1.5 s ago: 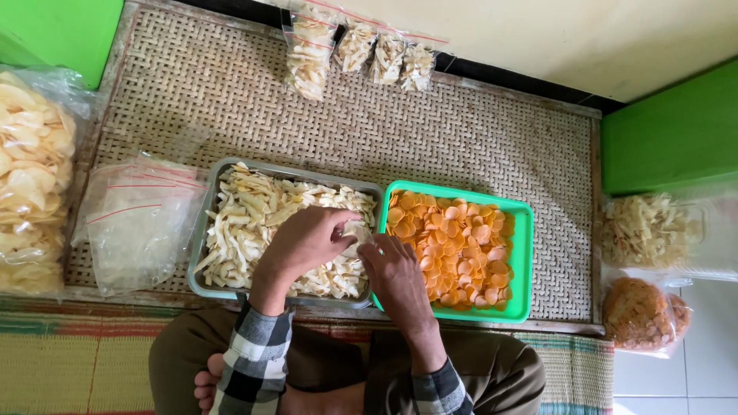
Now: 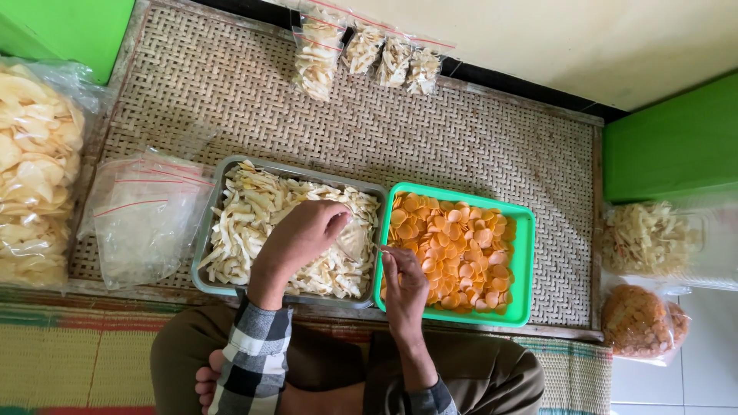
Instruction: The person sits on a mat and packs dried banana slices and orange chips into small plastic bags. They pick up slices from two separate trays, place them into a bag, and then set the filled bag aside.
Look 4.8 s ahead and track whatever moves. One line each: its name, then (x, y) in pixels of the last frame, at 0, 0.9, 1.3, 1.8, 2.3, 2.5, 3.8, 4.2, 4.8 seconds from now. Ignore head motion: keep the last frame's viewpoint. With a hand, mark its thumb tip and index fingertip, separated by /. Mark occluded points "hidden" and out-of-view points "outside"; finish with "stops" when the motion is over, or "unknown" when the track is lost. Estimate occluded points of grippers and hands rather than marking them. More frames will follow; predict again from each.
left hand: (347, 219)/(345, 229) (358, 222)/(348, 235) (343, 221)/(337, 228) (341, 215)/(336, 215) (343, 222)/(346, 220) (343, 221)/(347, 219) (349, 223)/(346, 235) (346, 216)/(349, 210) (345, 218)/(343, 217)
right hand: (385, 255)/(379, 250) (359, 244)/(359, 243) (372, 259)/(376, 246) (348, 274)/(348, 271) (348, 276)/(349, 270) (346, 269)/(352, 271) (353, 252)/(359, 245) (357, 267)/(362, 257) (353, 273)/(353, 271)

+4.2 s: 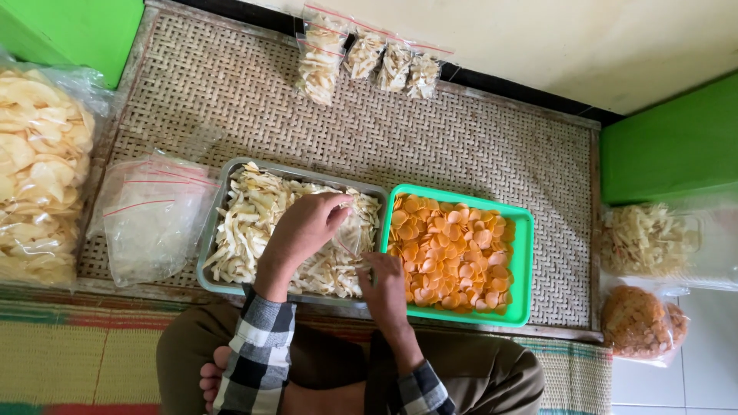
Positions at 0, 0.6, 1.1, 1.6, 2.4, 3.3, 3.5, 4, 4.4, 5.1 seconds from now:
left hand: (347, 216)/(350, 211) (346, 218)/(344, 218) (352, 225)/(352, 225) (347, 227)/(346, 213) (353, 227)/(355, 222) (362, 225)/(362, 224) (348, 217)/(348, 208) (346, 216)/(345, 216) (347, 217)/(348, 219) (350, 222)/(351, 219)
right hand: (358, 269)/(363, 259) (354, 275)/(354, 272) (361, 253)/(364, 246) (359, 275)/(359, 268) (367, 273)/(367, 273) (373, 260)/(375, 254) (369, 273)/(369, 264) (369, 268)/(364, 264) (358, 271)/(361, 269) (372, 258)/(373, 250)

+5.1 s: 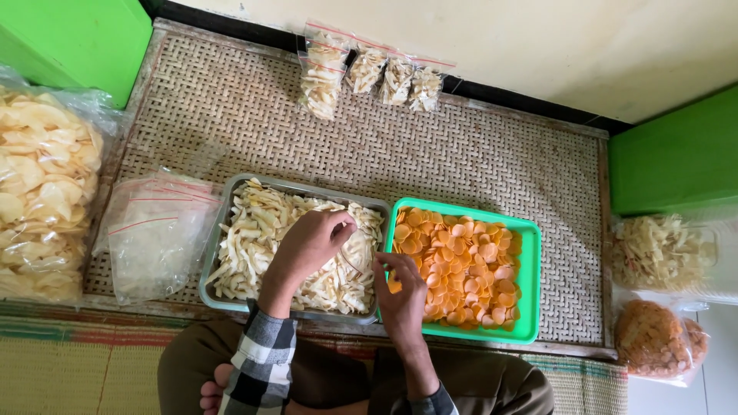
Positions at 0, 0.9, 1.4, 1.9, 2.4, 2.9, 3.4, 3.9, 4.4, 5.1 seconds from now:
right hand: (375, 266)/(375, 258) (360, 282)/(361, 279) (360, 260)/(363, 263) (377, 265)/(380, 262) (351, 292)/(353, 287) (367, 280)/(366, 278) (373, 261)/(373, 259) (376, 270)/(379, 267) (348, 305)/(350, 294) (357, 289)/(358, 275)

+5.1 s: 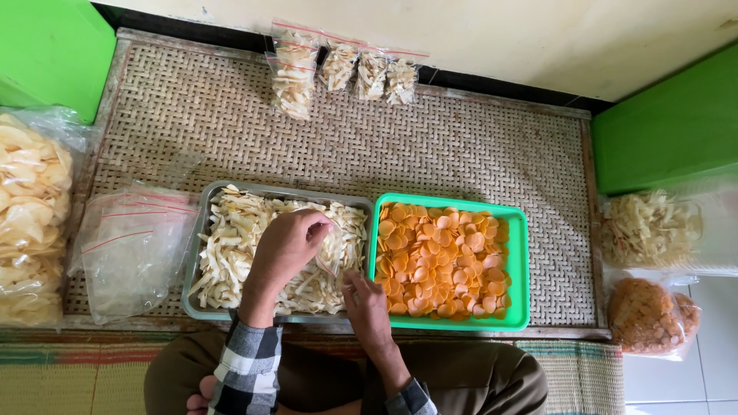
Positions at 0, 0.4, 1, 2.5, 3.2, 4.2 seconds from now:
right hand: (343, 288)/(343, 274) (355, 282)/(356, 273) (341, 250)/(342, 250) (345, 283)/(343, 268) (354, 279)/(354, 271) (360, 277)/(361, 264)

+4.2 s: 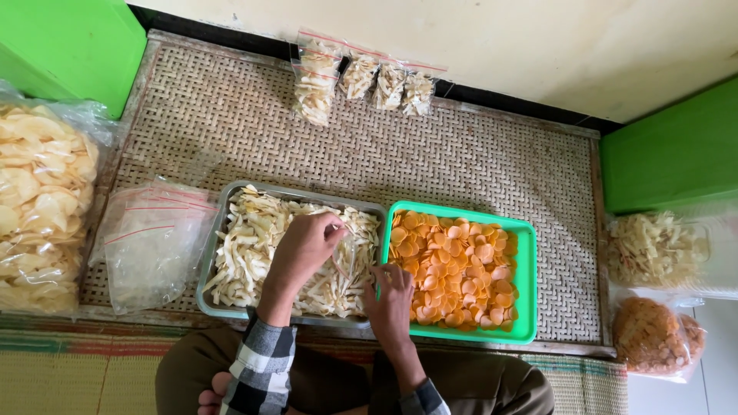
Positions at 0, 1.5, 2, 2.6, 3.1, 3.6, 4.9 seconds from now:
left hand: (342, 233)/(344, 233) (343, 237)/(341, 240) (334, 237)/(336, 242) (341, 240)/(341, 245) (345, 241)/(345, 243) (348, 242)/(342, 249) (354, 248)/(353, 248)
right hand: (369, 282)/(371, 269) (345, 260)/(349, 255) (363, 275)/(362, 263) (358, 260)/(358, 257) (369, 272)/(370, 265) (353, 272)/(355, 261) (368, 268)/(367, 271)

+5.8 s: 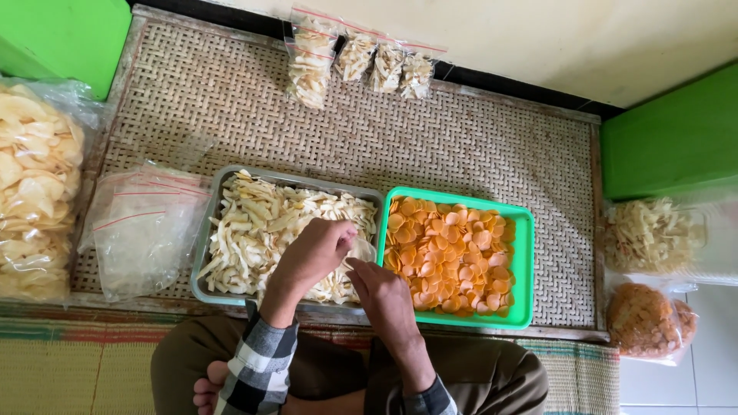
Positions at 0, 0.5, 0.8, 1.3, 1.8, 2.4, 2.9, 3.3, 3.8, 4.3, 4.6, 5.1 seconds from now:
small clear zip bag: (360, 252) (342, 264) (342, 264) (341, 264) (347, 257) (351, 257) (336, 266) (335, 264) (344, 261) (342, 265) (343, 263) (335, 267)
left hand: (351, 244)/(353, 245) (341, 246)/(342, 249) (345, 245)/(346, 246) (342, 243)/(341, 247) (347, 238)/(343, 244) (351, 245)/(343, 249) (332, 244)/(332, 248) (331, 241)/(330, 245) (341, 242)/(339, 242) (341, 243)/(327, 258) (342, 243)/(333, 256) (333, 244)/(337, 244)
right hand: (351, 275)/(349, 260) (375, 239)/(371, 225) (357, 224)/(356, 213) (354, 221)/(356, 214) (384, 247)/(382, 247) (349, 270)/(356, 261) (350, 238)/(350, 224) (351, 236)/(352, 235) (372, 256)/(369, 259) (348, 263)/(349, 261) (340, 270)/(348, 269) (367, 256)/(370, 246)

